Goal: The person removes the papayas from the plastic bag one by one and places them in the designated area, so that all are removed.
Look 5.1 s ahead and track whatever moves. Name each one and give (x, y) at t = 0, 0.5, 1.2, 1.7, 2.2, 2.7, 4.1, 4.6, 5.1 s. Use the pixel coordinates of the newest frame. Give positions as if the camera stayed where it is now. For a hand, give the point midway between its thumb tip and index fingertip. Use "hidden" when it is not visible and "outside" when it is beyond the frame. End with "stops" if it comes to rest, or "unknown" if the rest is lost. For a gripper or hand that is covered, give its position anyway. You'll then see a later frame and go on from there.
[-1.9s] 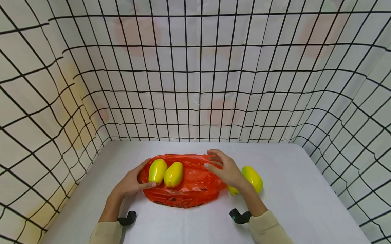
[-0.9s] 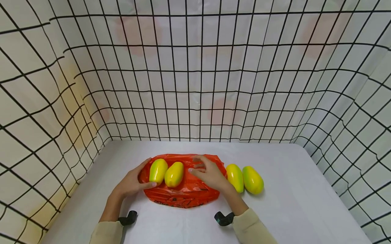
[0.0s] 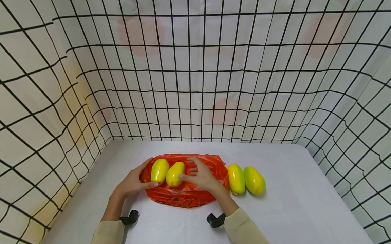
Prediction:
yellow-green papaya: (175, 174) (175, 174) (176, 174) (176, 174) (178, 173) (181, 173) (191, 171) (194, 170) (200, 166)
right hand: (186, 167) (183, 168) (180, 169) (178, 169) (180, 169) (184, 168) (192, 168) (196, 166) (202, 163)

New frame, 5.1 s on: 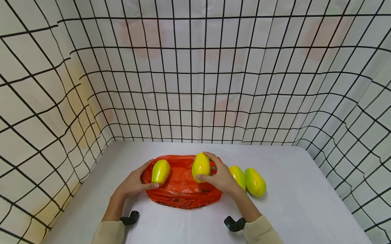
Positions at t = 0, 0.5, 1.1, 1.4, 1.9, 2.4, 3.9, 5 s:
yellow-green papaya: (201, 167) (212, 167) (229, 166) (239, 165) (252, 165) (258, 165) (274, 169) (274, 176)
right hand: (203, 164) (215, 163) (230, 163) (240, 162) (253, 161) (260, 160) (275, 164) (275, 171)

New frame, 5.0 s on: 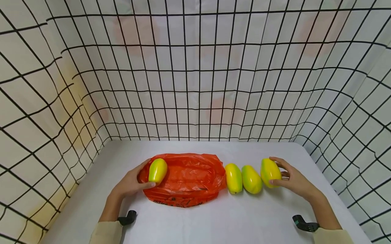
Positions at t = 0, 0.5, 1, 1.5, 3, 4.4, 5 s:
right hand: (271, 168) (271, 171) (271, 172) (271, 174) (271, 159) (238, 152) (223, 153)

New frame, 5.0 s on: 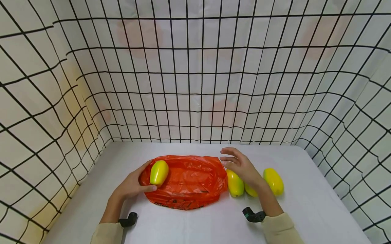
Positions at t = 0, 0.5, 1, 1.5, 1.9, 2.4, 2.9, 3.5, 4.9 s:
yellow-green papaya: (159, 174) (159, 174) (159, 174) (159, 174) (159, 174) (159, 174) (159, 174) (160, 173) (178, 168)
right hand: (224, 156) (213, 157) (199, 160) (191, 164) (182, 165) (174, 169) (165, 172) (162, 171) (179, 167)

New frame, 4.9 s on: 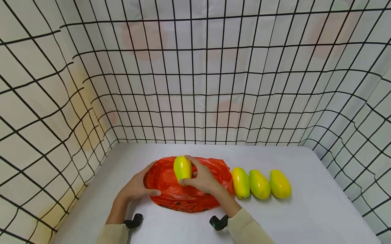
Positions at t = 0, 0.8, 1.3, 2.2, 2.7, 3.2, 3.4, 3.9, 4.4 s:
yellow-green papaya: (183, 169) (204, 162) (215, 159) (239, 156) (253, 155) (272, 155) (277, 155) (289, 158) (298, 165)
right hand: (184, 168) (208, 161) (219, 158) (243, 154) (257, 153) (277, 152) (282, 153) (293, 155) (302, 162)

